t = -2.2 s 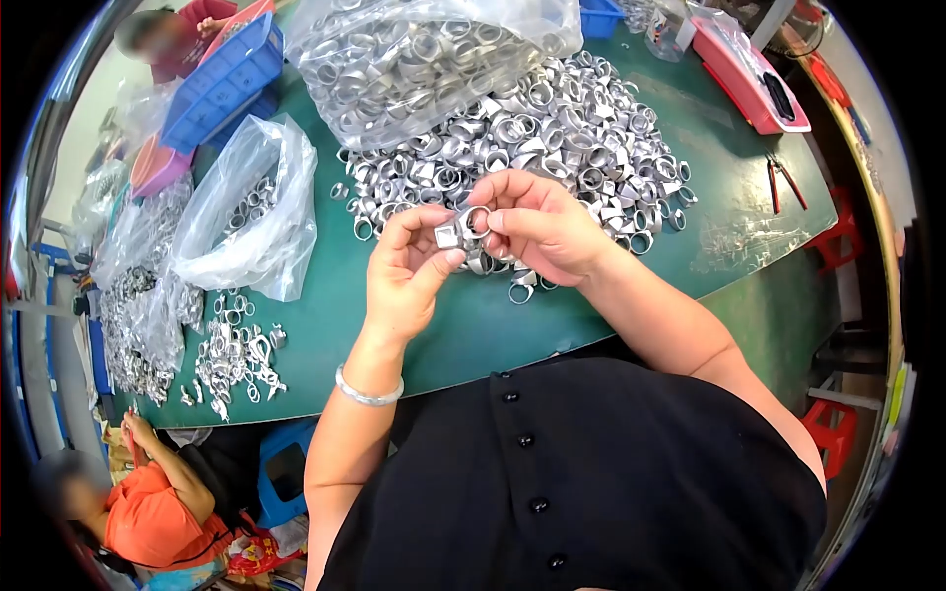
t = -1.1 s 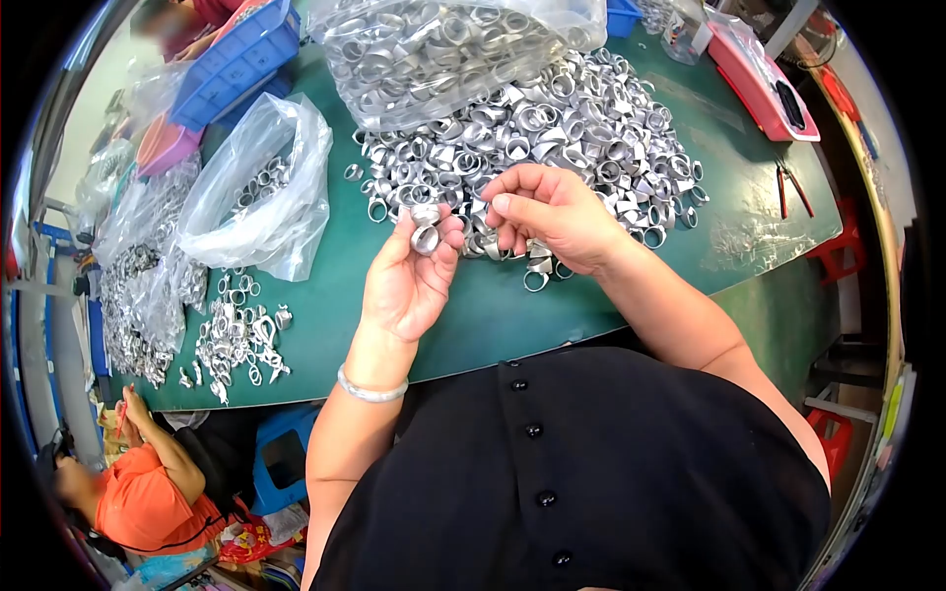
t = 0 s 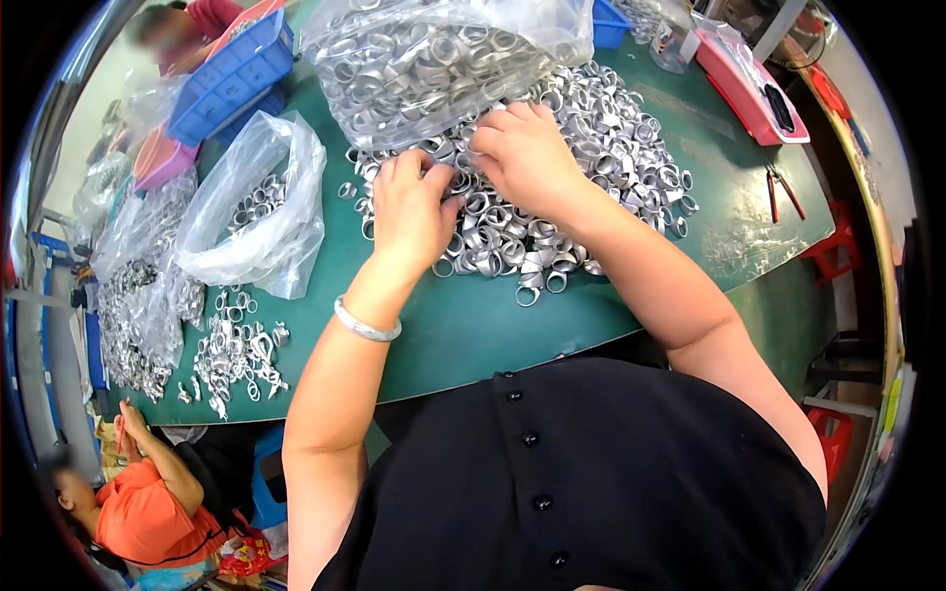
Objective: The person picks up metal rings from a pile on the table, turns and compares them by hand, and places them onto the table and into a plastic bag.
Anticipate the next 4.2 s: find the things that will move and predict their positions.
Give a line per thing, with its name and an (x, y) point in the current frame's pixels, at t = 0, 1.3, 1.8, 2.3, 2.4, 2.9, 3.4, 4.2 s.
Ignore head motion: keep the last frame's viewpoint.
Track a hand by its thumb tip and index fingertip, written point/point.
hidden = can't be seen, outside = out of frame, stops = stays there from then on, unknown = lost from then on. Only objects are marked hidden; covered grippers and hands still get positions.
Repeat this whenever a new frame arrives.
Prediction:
silver metal ring: hidden (444, 224) (444, 242) (320, 250) (244, 223) hidden hidden hidden
silver metal ring: hidden (492, 209) (472, 237) (324, 241) (246, 215) hidden hidden hidden
silver metal ring: hidden hidden hidden hidden hidden hidden (428, 176) (461, 266)
left hand: (454, 200)/(450, 181) (419, 212)/(447, 198) (435, 254)/(429, 205) (305, 227)/(318, 212) (228, 200)/(229, 185) (441, 192)/(433, 164) (431, 185)/(420, 168) (449, 247)/(433, 205)
right hand: (481, 160)/(482, 152) (516, 195)/(480, 201) (488, 257)/(463, 201) (478, 230)/(463, 199) (502, 196)/(483, 174) (499, 192)/(489, 180) (507, 202)/(499, 175) (495, 260)/(469, 227)

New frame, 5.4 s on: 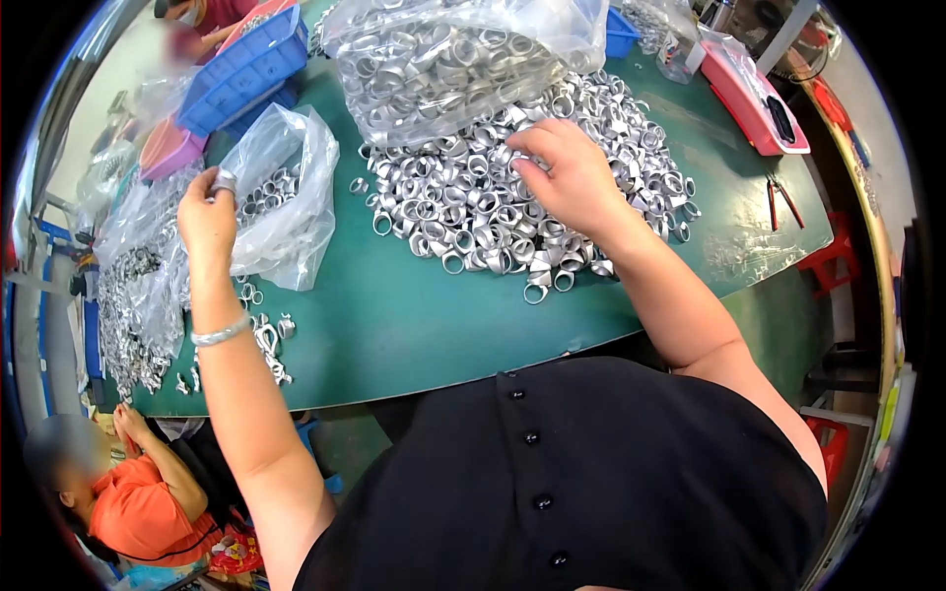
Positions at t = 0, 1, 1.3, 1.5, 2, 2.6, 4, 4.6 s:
silver metal ring: hidden (487, 165) (504, 224) (494, 235) (479, 232) (460, 255) hidden hidden
silver metal ring: hidden (534, 167) (518, 205) (511, 224) (506, 221) (474, 261) hidden hidden
silver metal ring: hidden hidden hidden hidden hidden hidden (526, 178) (480, 217)
silver metal ring: hidden hidden hidden hidden hidden hidden (568, 174) (525, 210)
left hand: (227, 186)/(216, 171) (491, 173)/(482, 177) (497, 242)/(500, 218) (493, 258)/(497, 233) (455, 231)/(462, 220) (442, 225)/(478, 222) (507, 166)/(522, 171) (454, 208)/(477, 190)
right hand: (520, 164)/(514, 150) (547, 188)/(547, 180) (544, 224)/(538, 216) (533, 241)/(526, 237) (522, 228)/(512, 222) (481, 264)/(472, 238) (584, 162)/(557, 154) (547, 196)/(515, 187)

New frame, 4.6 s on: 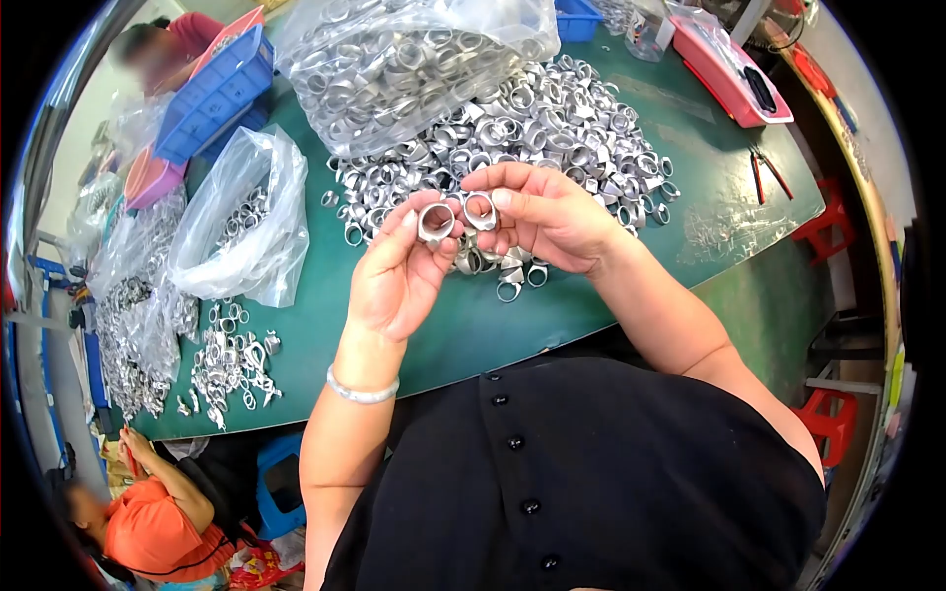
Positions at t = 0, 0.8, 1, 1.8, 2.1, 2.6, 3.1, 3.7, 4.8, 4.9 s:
silver metal ring: (435, 222) (423, 266) (357, 258) hidden hidden hidden hidden hidden hidden hidden
silver metal ring: (479, 210) (431, 273) (362, 249) hidden hidden hidden hidden hidden hidden hidden
silver metal ring: hidden hidden hidden (447, 239) (426, 240) (456, 285) (453, 289) (360, 258) hidden hidden
silver metal ring: hidden hidden hidden hidden (496, 237) (474, 262) (470, 279) (357, 238) hidden hidden
left hand: (408, 216)/(430, 194) (399, 246)/(423, 227) (339, 243)/(356, 222) (442, 243)/(450, 224) (436, 235)/(432, 220) (439, 276)/(439, 232) (443, 284)/(460, 258) (364, 252)/(373, 239) (452, 238)/(445, 236) (433, 229)/(437, 228)
right hand: (499, 193)/(468, 187) (441, 277)/(409, 228) (470, 215)/(445, 186) (501, 254)/(505, 245) (499, 233)/(496, 227) (485, 251)/(471, 244) (476, 268)/(461, 269) (477, 242)/(463, 235) (501, 213)/(493, 212) (491, 210)/(485, 206)

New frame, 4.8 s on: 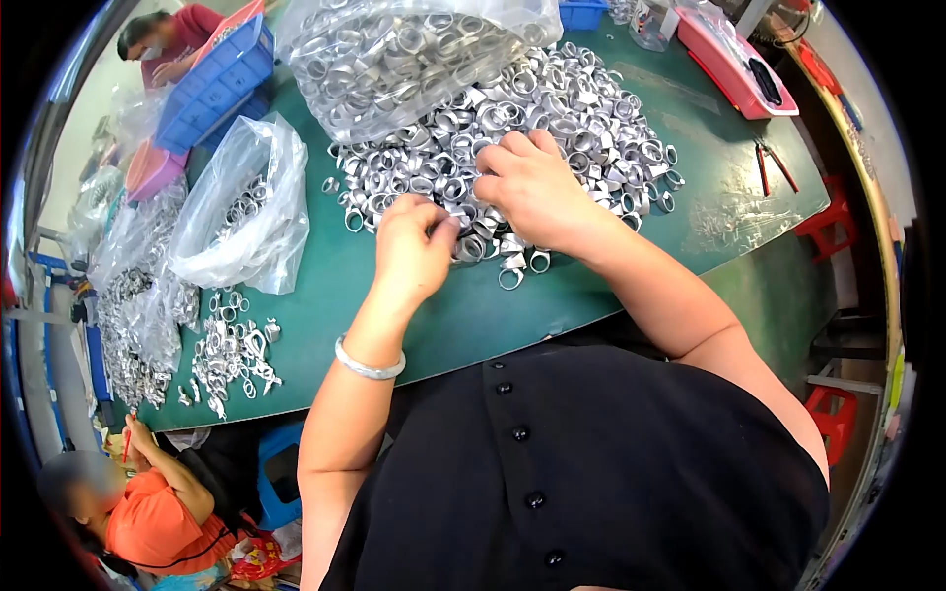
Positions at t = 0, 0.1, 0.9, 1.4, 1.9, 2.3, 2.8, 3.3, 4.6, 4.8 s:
silver metal ring: (448, 219) (436, 210) (432, 234) (433, 243) (422, 257) (352, 248) hidden hidden hidden hidden
silver metal ring: hidden hidden (444, 217) (439, 223) (419, 244) (357, 237) hidden hidden hidden hidden
silver metal ring: hidden hidden hidden hidden hidden hidden hidden (500, 214) (491, 227) (490, 230)
left hand: (453, 223)/(447, 222) (434, 213)/(438, 213) (399, 222)/(432, 237) (406, 232)/(430, 245) (391, 233)/(437, 229) (325, 233)/(373, 214) (323, 207)/(308, 187) (486, 241)/(475, 217) (451, 252)/(457, 204) (451, 249)/(456, 208)
right hand: (503, 198)/(494, 196) (493, 194)/(486, 190) (466, 230)/(448, 225) (456, 228)/(450, 227) (445, 256)/(434, 234) (479, 209)/(470, 194) (506, 226)/(504, 212) (516, 214)/(517, 208) (512, 243)/(492, 206) (509, 245)/(492, 209)

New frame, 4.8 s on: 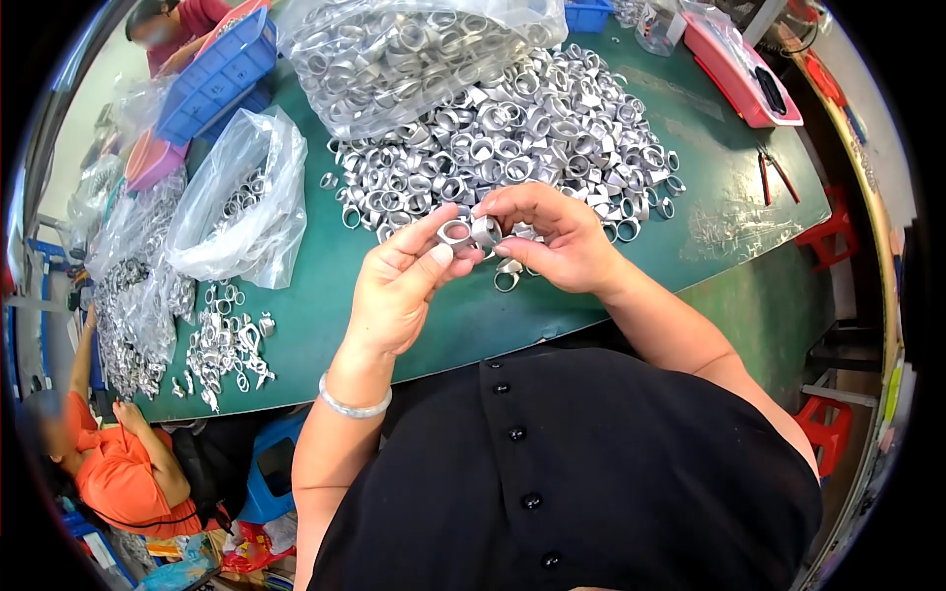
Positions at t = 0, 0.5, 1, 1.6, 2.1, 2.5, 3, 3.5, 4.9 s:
silver metal ring: (454, 232) (443, 247) (455, 261) (446, 251) (455, 258) (400, 248) hidden hidden hidden
silver metal ring: (486, 232) (482, 241) (488, 243) (473, 245) (456, 246) (403, 239) hidden hidden hidden
silver metal ring: hidden hidden hidden hidden hidden hidden hidden (443, 258) (422, 281)
silver metal ring: hidden hidden hidden hidden hidden hidden hidden (470, 242) (457, 269)
left hand: (446, 250)/(453, 208) (451, 262)/(446, 213) (450, 267)/(461, 235) (460, 268)/(451, 226) (427, 242)/(458, 237) (375, 234)/(411, 226) (277, 198)/(259, 171) (434, 258)/(438, 241) (423, 277)/(432, 248)
right hand: (505, 248)/(488, 211) (501, 250)/(481, 219) (480, 251)/(470, 230) (482, 264)/(472, 206) (479, 260)/(466, 194) (504, 225)/(494, 198) (471, 270)/(468, 241) (484, 256)/(466, 228) (470, 291)/(446, 253)

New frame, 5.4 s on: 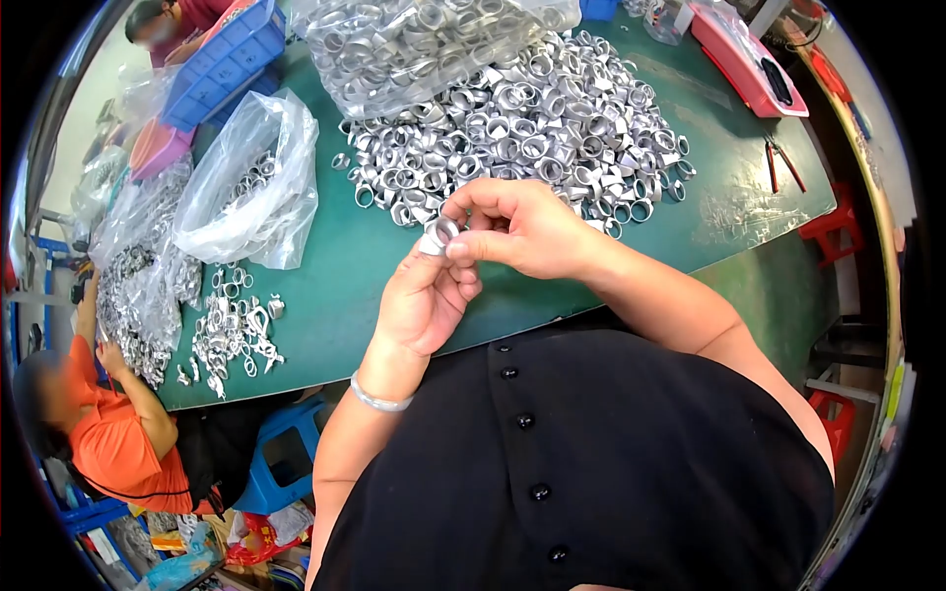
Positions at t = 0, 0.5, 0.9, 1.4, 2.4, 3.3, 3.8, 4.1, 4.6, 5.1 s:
silver metal ring: (433, 244) (255, 204) hidden hidden hidden hidden hidden hidden hidden hidden
silver metal ring: (445, 232) (263, 192) hidden hidden hidden hidden hidden hidden hidden hidden
silver metal ring: hidden hidden hidden hidden (493, 223) (484, 238) (455, 229) (429, 221) (363, 211) hidden
silver metal ring: hidden hidden hidden hidden hidden (466, 247) (455, 245) (428, 239) (364, 227) hidden
left hand: (435, 239)/(458, 223) (257, 202)/(270, 183) (201, 214)/(194, 197) (296, 191)/(292, 156) (486, 272)/(486, 235) (493, 258)/(476, 218) (422, 225)/(471, 232) (402, 218)/(448, 225) (338, 208)/(384, 207) (305, 180)/(290, 160)
right hand: (454, 244)/(452, 225) (503, 197)/(497, 182) (497, 249)/(493, 218) (491, 240)/(480, 218) (510, 235)/(489, 201) (506, 250)/(489, 212) (509, 233)/(491, 212) (522, 224)/(513, 207) (535, 219)/(528, 207) (541, 233)/(529, 220)

